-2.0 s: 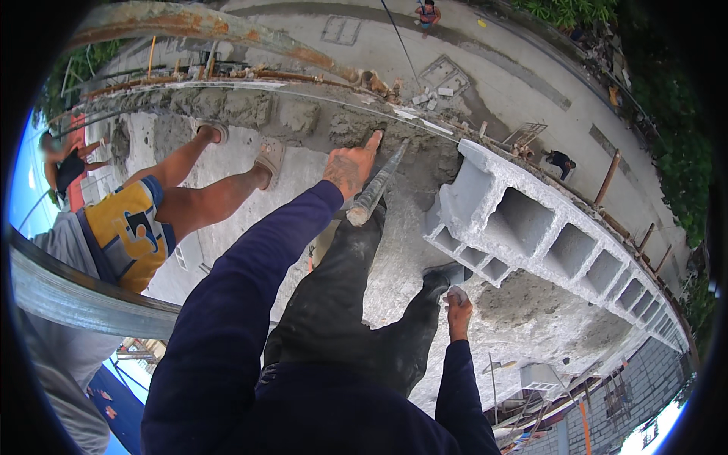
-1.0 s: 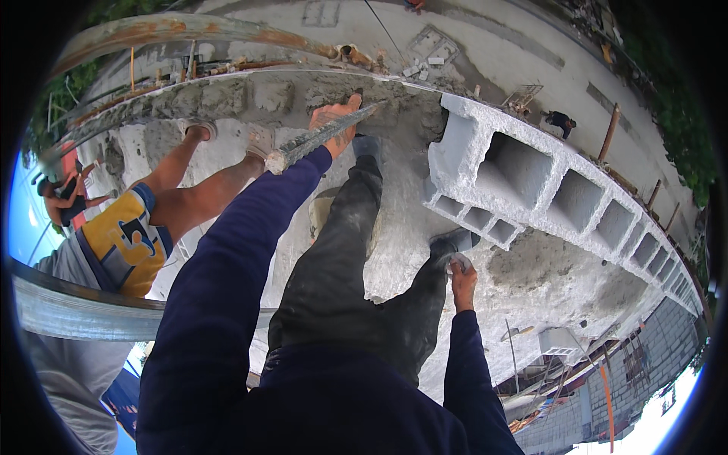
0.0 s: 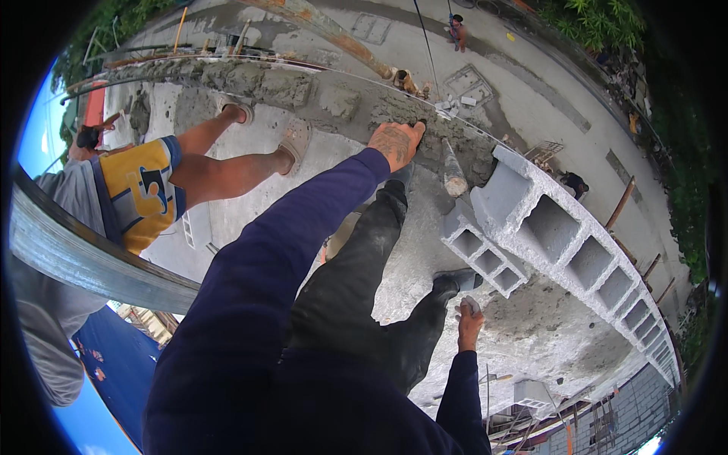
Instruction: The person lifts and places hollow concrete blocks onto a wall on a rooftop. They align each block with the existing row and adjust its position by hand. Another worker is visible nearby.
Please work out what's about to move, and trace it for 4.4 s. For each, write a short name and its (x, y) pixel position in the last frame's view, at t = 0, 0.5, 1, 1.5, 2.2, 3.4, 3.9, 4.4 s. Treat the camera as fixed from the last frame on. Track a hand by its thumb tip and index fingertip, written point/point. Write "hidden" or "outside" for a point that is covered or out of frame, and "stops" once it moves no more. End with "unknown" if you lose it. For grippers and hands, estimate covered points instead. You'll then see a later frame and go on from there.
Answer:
hollow concrete block: (483, 251) (483, 251) (483, 251) (483, 251) (483, 251) outside (228, 445) (290, 179)
small concrete fragment: (470, 305) (468, 307) (475, 340) (475, 307) hidden hidden hidden hidden
left hand: (411, 147)/(414, 127) (415, 234)/(399, 219) (359, 109)/(356, 94) (357, 116)/(356, 112) (451, 232)/(437, 212) (191, 396)/(169, 358) (71, 259)/(75, 216) (166, 144)/(170, 124)
right hand: (464, 302)/(466, 298) (464, 307)/(466, 301) (471, 337)/(472, 333) (471, 305)/(472, 299) (500, 277)/(509, 280) outside (590, 434)/(616, 397) (502, 273)/(544, 253)

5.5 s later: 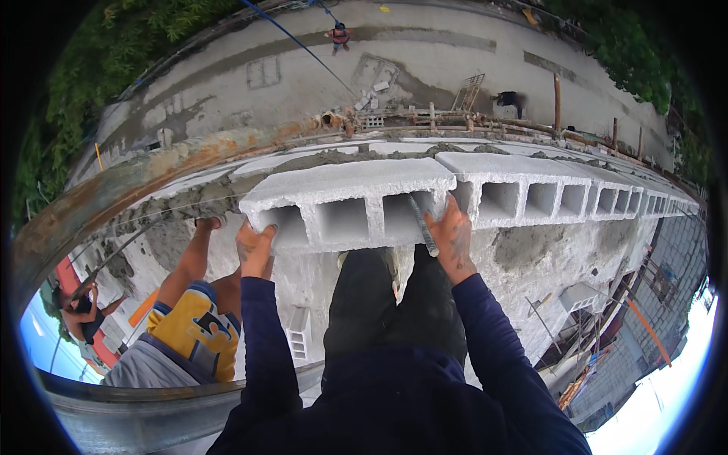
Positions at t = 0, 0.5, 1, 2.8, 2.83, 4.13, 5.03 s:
small concrete fragment: hidden hidden hidden hidden hidden (456, 136) (421, 155)
left hand: (270, 226)/(260, 215) (272, 219)/(263, 212) (274, 216)/(263, 209) (281, 199)/(265, 201) (281, 199)/(265, 201) (275, 198)/(258, 199) (280, 200)/(257, 193)
right hand: (425, 214)/(447, 193) (427, 208)/(446, 189) (424, 207)/(443, 191) (425, 197)/(445, 194) (424, 198)/(444, 195) (430, 132)/(443, 158) (421, 181)/(416, 156)

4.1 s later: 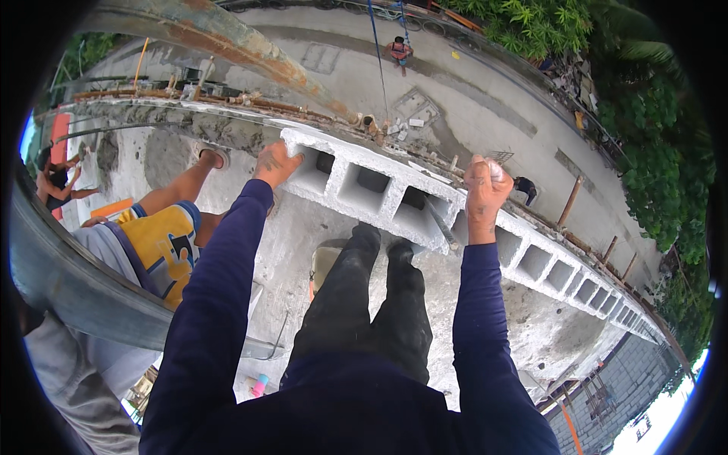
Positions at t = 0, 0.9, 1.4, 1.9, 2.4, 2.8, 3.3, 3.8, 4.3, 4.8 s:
small concrete fragment: (495, 171) (452, 179) (448, 178) (455, 177) (456, 175) (460, 168) (506, 167) hidden hidden hidden
left hand: (301, 157)/(284, 151) (307, 159)/(287, 144) (328, 185)/(320, 185) (328, 182)/(323, 181) (330, 184)/(321, 182) (330, 181)/(324, 185) (319, 250)/(307, 251) (289, 166)/(271, 154) (301, 167)/(284, 144) (299, 167)/(289, 144)
right hand: (476, 158)/(477, 184) (442, 201)/(446, 179) (444, 199)/(440, 175) (445, 196)/(445, 174) (449, 194)/(444, 174) (452, 187)/(452, 171) (478, 179)/(481, 176) (442, 223)/(463, 217) (429, 220)/(458, 209) (434, 222)/(458, 211)

